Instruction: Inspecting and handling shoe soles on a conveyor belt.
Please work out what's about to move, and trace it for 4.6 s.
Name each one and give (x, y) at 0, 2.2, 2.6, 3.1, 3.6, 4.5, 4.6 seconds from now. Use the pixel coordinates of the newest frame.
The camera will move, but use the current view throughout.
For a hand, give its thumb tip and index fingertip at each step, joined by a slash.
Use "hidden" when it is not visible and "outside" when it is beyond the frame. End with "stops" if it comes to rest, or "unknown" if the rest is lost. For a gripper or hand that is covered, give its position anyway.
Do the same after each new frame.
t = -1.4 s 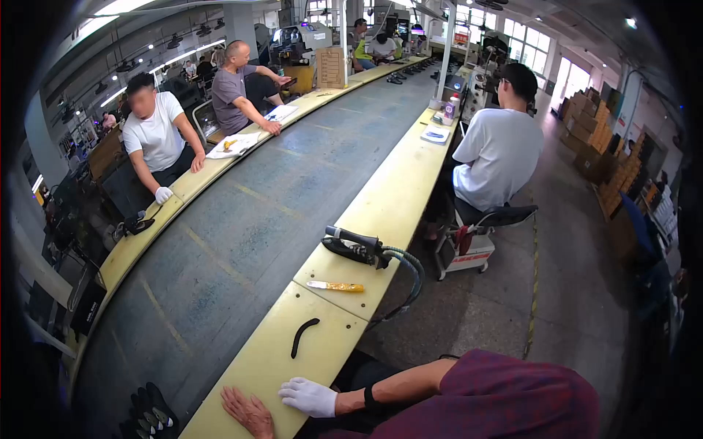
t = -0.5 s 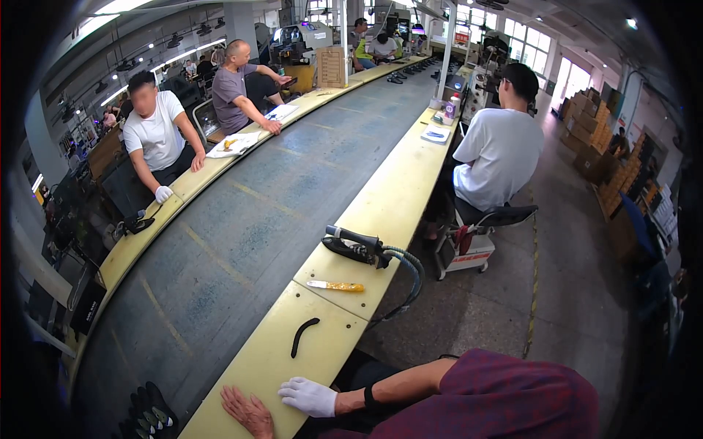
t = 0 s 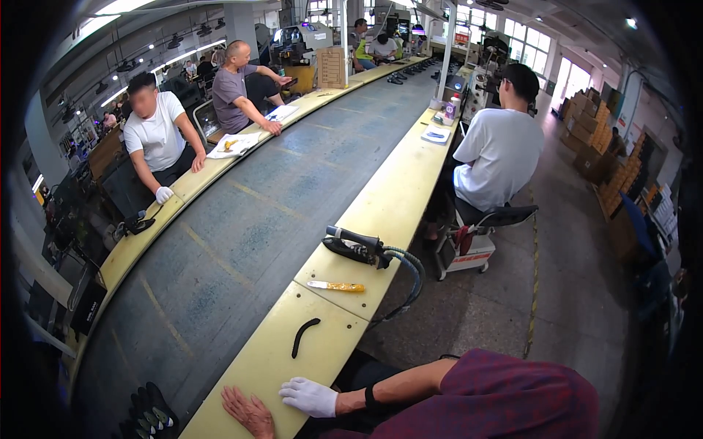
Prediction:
left hand: (253, 396)/(232, 386) (253, 396)/(231, 386) (253, 395)/(232, 386) (263, 398)/(243, 387) (267, 380)/(244, 378) (271, 376)/(245, 375) (271, 376)/(245, 375)
right hand: (293, 406)/(286, 400) (294, 406)/(286, 401) (289, 406)/(281, 400) (307, 403)/(297, 399) (301, 390)/(293, 389) (302, 395)/(292, 395) (301, 397)/(291, 397)

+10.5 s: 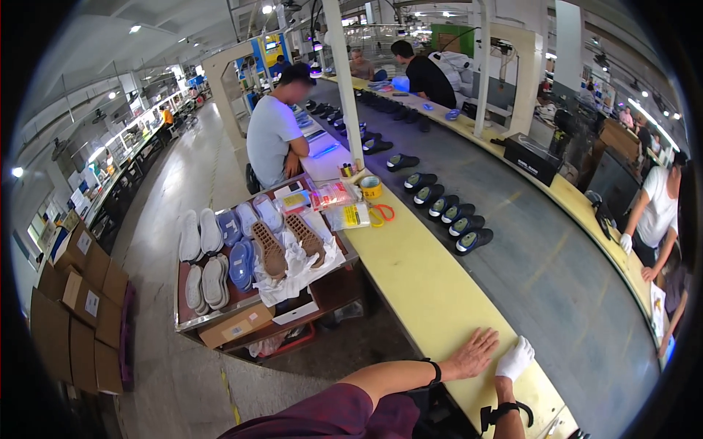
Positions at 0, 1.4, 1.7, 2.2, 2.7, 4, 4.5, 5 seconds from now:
left hand: (489, 362)/(496, 340) (472, 344)/(484, 327) (473, 342)/(484, 325) (472, 339)/(485, 323) (473, 334)/(484, 318) (472, 334)/(483, 316) (483, 359)/(490, 351) outside
right hand: (513, 348)/(519, 339) (478, 352)/(490, 343) (472, 356)/(482, 348) (435, 419)/(449, 408) outside outside outside outside

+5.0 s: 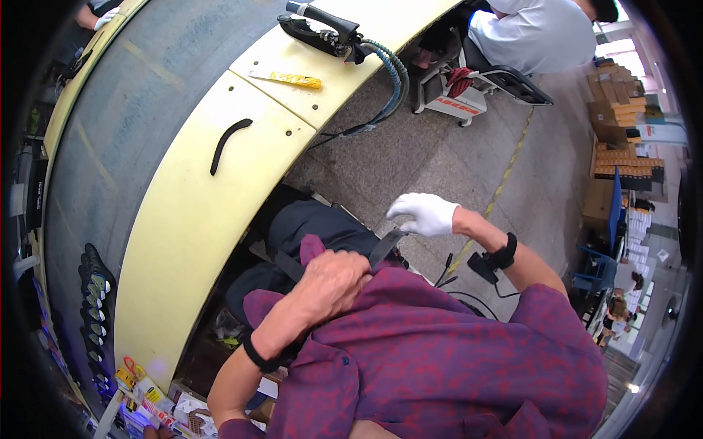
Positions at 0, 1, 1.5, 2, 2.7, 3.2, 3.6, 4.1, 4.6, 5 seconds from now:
left hand: (368, 284)/(367, 274) (398, 274)/(394, 264) (402, 257)/(412, 249) (392, 244)/(394, 232) (355, 167)/(348, 160) (312, 289)/(302, 280) (310, 321)/(308, 316) (307, 313)/(287, 311) (295, 320)/(290, 318) (287, 343)/(290, 344)
right hand: (400, 228)/(388, 220) (417, 264)/(422, 260) (418, 264)/(417, 258) (422, 227)/(416, 221) (339, 153)/(342, 150) (375, 229)/(369, 220) (381, 225)/(380, 220) (366, 192)/(371, 191) (380, 199)/(374, 193) (375, 199)/(382, 201)

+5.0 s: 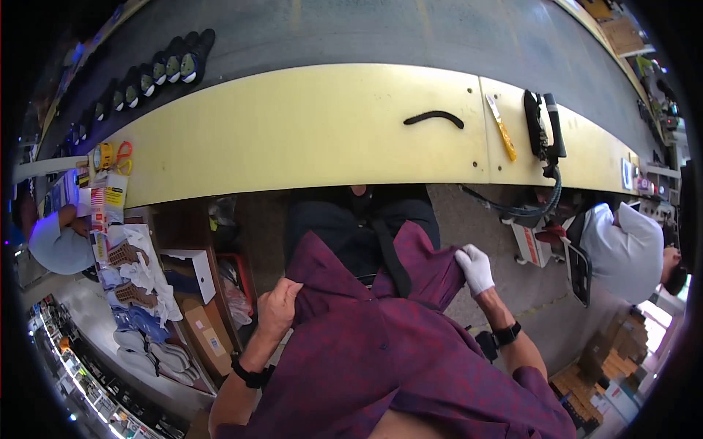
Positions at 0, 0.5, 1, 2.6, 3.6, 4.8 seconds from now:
left hand: (297, 285)/(295, 287) (292, 261)/(285, 263) (346, 287)/(342, 281) (362, 255)/(362, 253) (381, 237)/(376, 233) (383, 244)/(381, 251)
right hand: (453, 253)/(453, 259) (436, 248)/(434, 244) (401, 254)/(396, 240) (375, 254)/(379, 252) (385, 247)/(381, 241) (384, 247)/(384, 243)

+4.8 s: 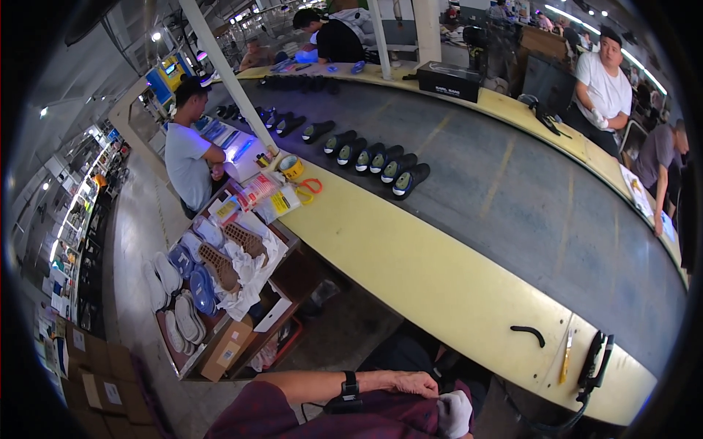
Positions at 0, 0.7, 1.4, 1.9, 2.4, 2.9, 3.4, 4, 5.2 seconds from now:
left hand: (437, 399)/(429, 404) (435, 400)/(429, 402) (435, 400)/(429, 401) (434, 401)/(429, 401) (435, 402)/(430, 402) (421, 404)/(421, 402) (414, 390)/(412, 377) (407, 356)/(410, 342) (438, 285)/(436, 260)
right hand: (436, 402)/(438, 399) (436, 404)/(437, 404) (434, 404)/(436, 405) (434, 404)/(433, 404) (436, 403)/(434, 406) (423, 401)/(422, 402) (426, 393)/(422, 394) (434, 390)/(434, 387) (456, 304)/(466, 283)

